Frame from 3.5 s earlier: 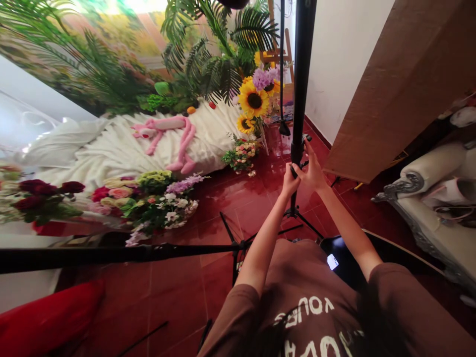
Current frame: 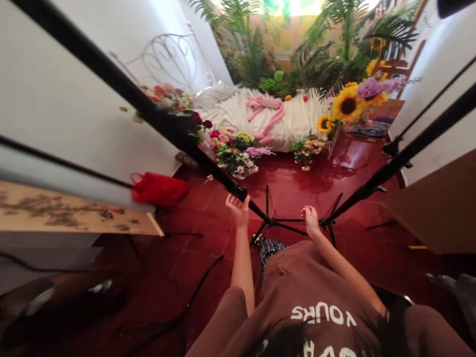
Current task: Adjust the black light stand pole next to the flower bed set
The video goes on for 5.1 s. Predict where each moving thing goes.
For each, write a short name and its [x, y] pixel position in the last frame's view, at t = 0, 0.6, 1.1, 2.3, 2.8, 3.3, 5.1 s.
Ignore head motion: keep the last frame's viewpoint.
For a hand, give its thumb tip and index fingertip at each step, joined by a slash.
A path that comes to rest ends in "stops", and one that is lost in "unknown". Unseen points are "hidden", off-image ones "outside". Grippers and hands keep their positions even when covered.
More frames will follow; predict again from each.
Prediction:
black light stand: [205, 161] [200, 149] [196, 143] [199, 147] [196, 152] [204, 155] [232, 184]
left hand: [250, 197]/[236, 195] [220, 183]/[235, 181] [217, 185]/[234, 186] [228, 178]/[228, 177] unknown
right hand: [305, 208]/[306, 208] [243, 189]/[240, 197] [235, 194]/[248, 194] [203, 177]/[207, 174] [235, 202]/[240, 189] [241, 186]/[243, 189] [289, 203]/[294, 201]

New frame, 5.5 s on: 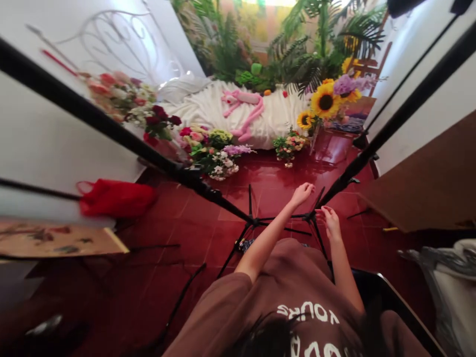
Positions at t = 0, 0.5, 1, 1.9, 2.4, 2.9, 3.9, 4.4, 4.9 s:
black light stand: [364, 159] [378, 135] [379, 135] [381, 134] [380, 135] [383, 135] [380, 138] stops
left hand: [313, 185]/[315, 189] [352, 178]/[349, 177] [350, 179]/[348, 178] stops
right hand: [320, 207]/[323, 208] [365, 181]/[353, 184] [360, 178]/[357, 177] [360, 177]/[359, 177] [354, 183]/[357, 175] [355, 145]/[351, 155] [367, 185]/[360, 176] [360, 174]/[361, 172] [364, 181]/[353, 175]

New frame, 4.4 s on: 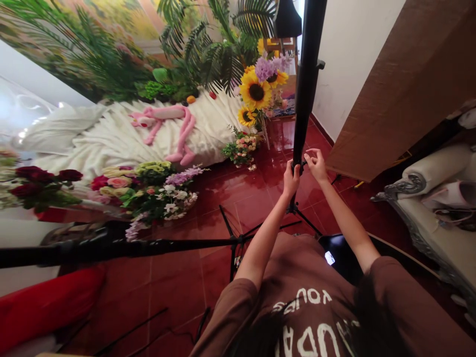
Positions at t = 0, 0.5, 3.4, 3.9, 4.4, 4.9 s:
black light stand: [303, 117] [302, 117] [278, 183] stops
black light stand: [134, 248] [134, 248] outside [25, 242] [25, 239] outside
left hand: [298, 164]/[298, 162] [297, 166]/[298, 162] [125, 263]/[158, 243] [128, 263]/[156, 244] [120, 267]/[151, 244] [126, 259]/[149, 242]
right hand: [305, 154]/[307, 152] [311, 159]/[301, 158] [149, 243]/[151, 253] [138, 254]/[155, 250] [137, 250]/[149, 239] [39, 302]/[90, 270]

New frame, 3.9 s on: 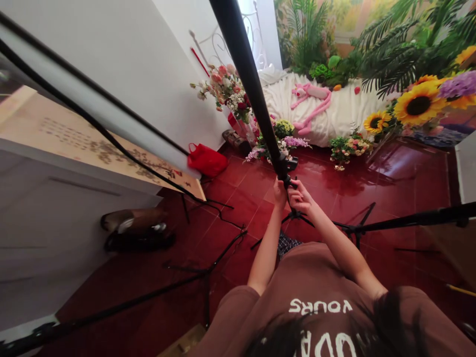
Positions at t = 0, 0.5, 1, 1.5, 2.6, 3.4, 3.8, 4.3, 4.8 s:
black light stand: [271, 141] [271, 139] [272, 134] [269, 127] [274, 140] [274, 143] [274, 144] [287, 175] [287, 175]
left hand: [279, 181]/[286, 180] [279, 182]/[287, 179] [280, 179]/[286, 177] [275, 162]/[285, 167] [275, 162]/[285, 168] [277, 159]/[286, 167] [278, 160]/[284, 162] [336, 190]/[334, 190] [453, 207]/[449, 201]
right hand: [289, 182]/[295, 187] [295, 181]/[301, 179] [260, 173]/[274, 173] [239, 133]/[254, 138] [291, 181]/[298, 192] [292, 181]/[296, 193] [290, 178]/[297, 194] [337, 217]/[332, 221] [437, 230]/[424, 235]

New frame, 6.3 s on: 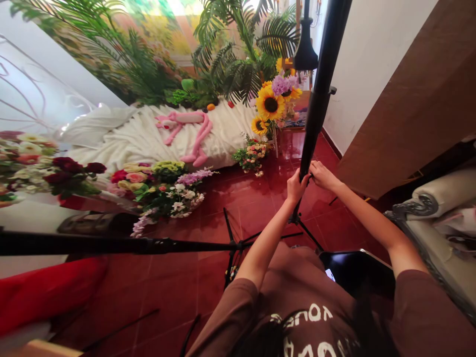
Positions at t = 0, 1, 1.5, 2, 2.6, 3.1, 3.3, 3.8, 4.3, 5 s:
black light stand: [314, 121] [315, 123] [313, 129] [312, 135] [310, 139] [311, 136] [311, 137] [312, 135] [309, 136] [316, 150]
left hand: [309, 174]/[307, 172] [308, 174]/[306, 175] [309, 174]/[306, 175] [315, 181]/[306, 174] [308, 180]/[307, 179] [313, 179]/[307, 177] [313, 180]/[306, 177] [313, 181]/[306, 177] [313, 181]/[307, 177] [202, 245]/[203, 248]
right hand: [312, 174]/[306, 169] [314, 188]/[310, 180] [311, 126]/[345, 93] [301, 107]/[308, 88] [300, 152]/[304, 147] [313, 183]/[316, 167] [314, 185]/[311, 173] [312, 163]/[310, 162] [306, 169]/[307, 173] [266, 213]/[267, 220]

